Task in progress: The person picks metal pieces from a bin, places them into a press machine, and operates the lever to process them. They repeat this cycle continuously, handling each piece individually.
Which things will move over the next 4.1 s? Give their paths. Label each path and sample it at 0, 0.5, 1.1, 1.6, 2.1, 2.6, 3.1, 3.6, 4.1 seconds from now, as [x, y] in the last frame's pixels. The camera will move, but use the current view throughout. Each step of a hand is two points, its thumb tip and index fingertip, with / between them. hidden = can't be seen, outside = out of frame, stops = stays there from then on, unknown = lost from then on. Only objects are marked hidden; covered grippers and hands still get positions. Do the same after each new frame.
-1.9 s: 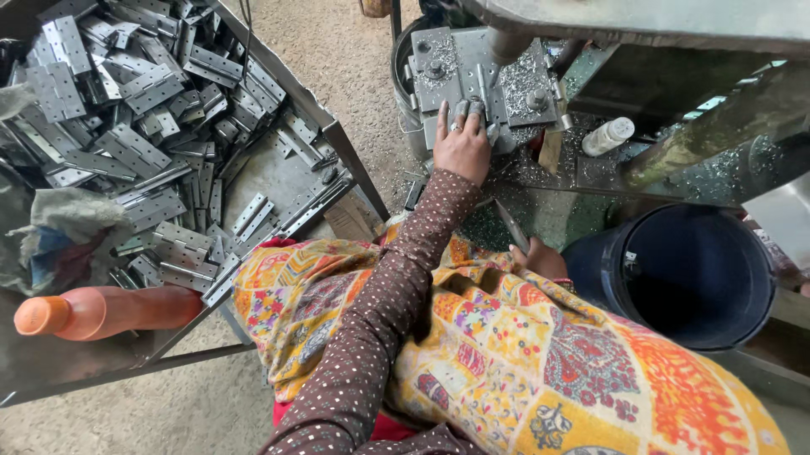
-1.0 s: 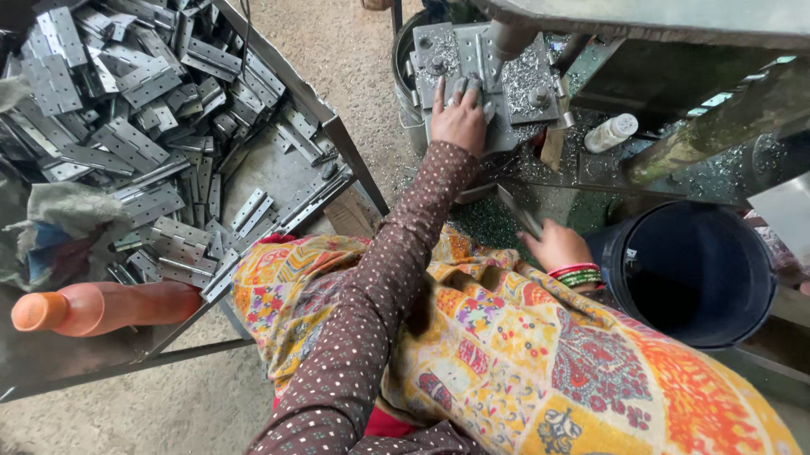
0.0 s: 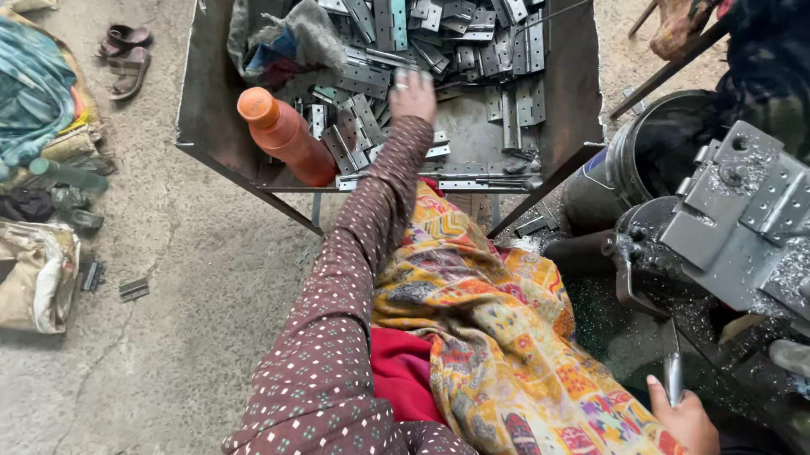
bent metal press lever: [671, 354] [678, 359] [676, 348] [687, 341] [694, 345] [704, 348] [672, 346] [664, 350] [678, 351]
perforated steel hinge: [778, 205] [778, 205] [778, 205] [778, 205] [778, 205] [778, 205] outside outside hidden
perforated steel hinge: hidden [400, 45] [479, 82] [745, 210] [758, 232] [780, 244] [793, 237] [796, 228] [802, 220]
left hand: [421, 98]/[423, 70] [403, 81]/[410, 61] [478, 88]/[481, 75] [697, 218]/[741, 191] [724, 253]/[752, 205] [760, 282]/[771, 237] [758, 271]/[772, 237] [761, 257]/[763, 242] [756, 251]/[753, 244]
right hand: [649, 379]/[667, 403] [655, 389]/[672, 417] [656, 369]/[669, 388] [672, 368]/[688, 388] [676, 371]/[692, 391] [686, 372]/[704, 397] [651, 372]/[657, 387] [651, 372]/[664, 385] [660, 375]/[674, 392]

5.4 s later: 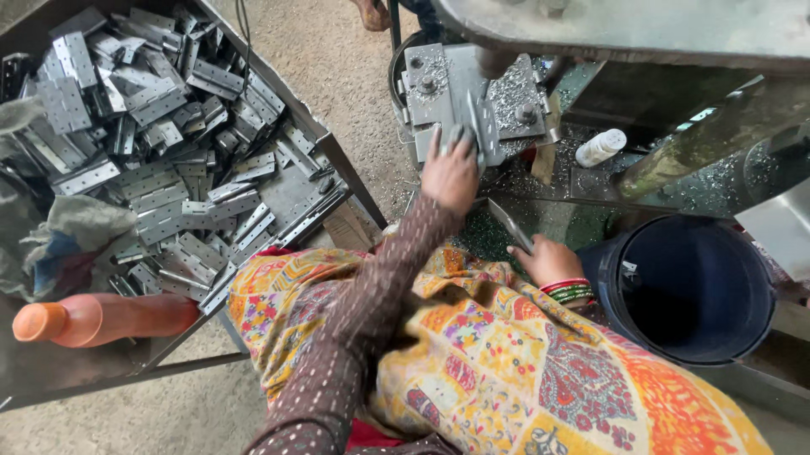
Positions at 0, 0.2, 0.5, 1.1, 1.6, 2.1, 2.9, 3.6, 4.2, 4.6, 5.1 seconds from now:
perforated steel hinge: [477, 124] [482, 149] [470, 109] [481, 130] [477, 115] [479, 103] [479, 83] [472, 72] stops
perforated steel hinge: [254, 168] [254, 168] [254, 168] [254, 168] [254, 168] [254, 168] [254, 168] [254, 168] [252, 162] [250, 159] [223, 155]
left hand: [473, 162]/[476, 148] [473, 175]/[472, 160] [478, 125]/[471, 111] [487, 159]/[468, 140] [480, 140]/[470, 116] [478, 136]/[473, 119] [478, 118]/[473, 107] [478, 121]/[473, 114] [259, 162]/[255, 145] [250, 165]/[250, 150] [228, 147]/[216, 143]

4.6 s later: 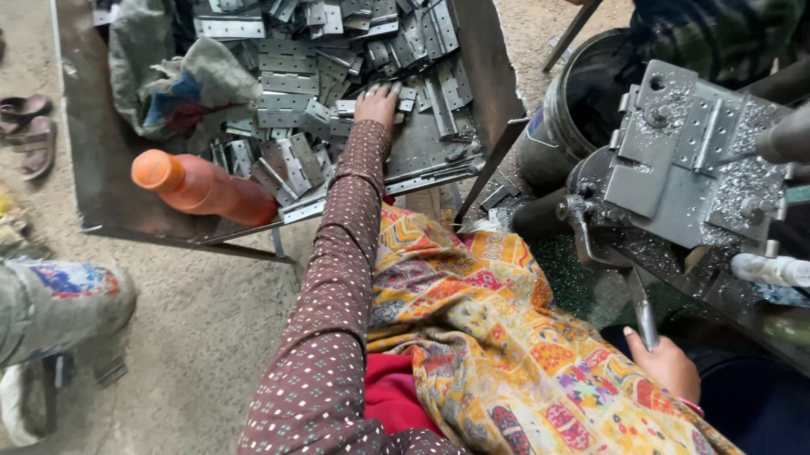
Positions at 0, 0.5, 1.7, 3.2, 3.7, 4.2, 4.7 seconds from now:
bent metal press lever: [638, 296] [634, 303] [647, 301] [619, 301] [626, 302] [634, 297] [619, 300]
perforated steel hinge: [706, 136] [706, 136] [706, 136] [729, 106] hidden hidden hidden
perforated steel hinge: [396, 97] [396, 90] [724, 207] [738, 184] [751, 161] [744, 156] [749, 150]
left hand: [390, 102]/[397, 86] [400, 81]/[389, 71] [682, 233]/[679, 191] [684, 208]/[682, 191] [690, 194]/[678, 188] [690, 186]/[680, 177] [688, 177]/[684, 167]
right hand: [627, 329]/[642, 353] [620, 326]/[635, 347] [640, 334]/[659, 348] [612, 327]/[624, 336] [619, 328]/[630, 338] [626, 328]/[641, 339] [611, 327]/[627, 336]

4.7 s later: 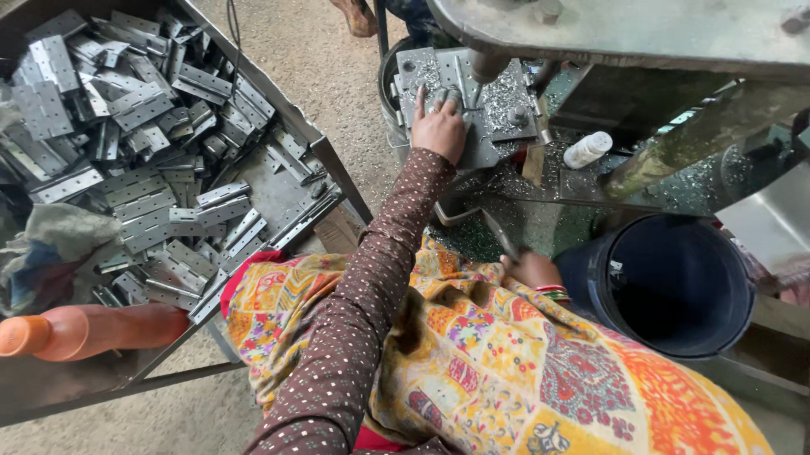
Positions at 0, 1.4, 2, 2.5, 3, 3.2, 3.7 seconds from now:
perforated steel hinge: [459, 80] [467, 138] [463, 120] [463, 105] [461, 94] [459, 90] [460, 81]
left hand: [458, 116]/[456, 111] [469, 170]/[461, 145] [464, 157]/[458, 140] [465, 138]/[462, 125] [462, 129]/[461, 125] [467, 127]/[457, 126] [460, 126]/[458, 118]

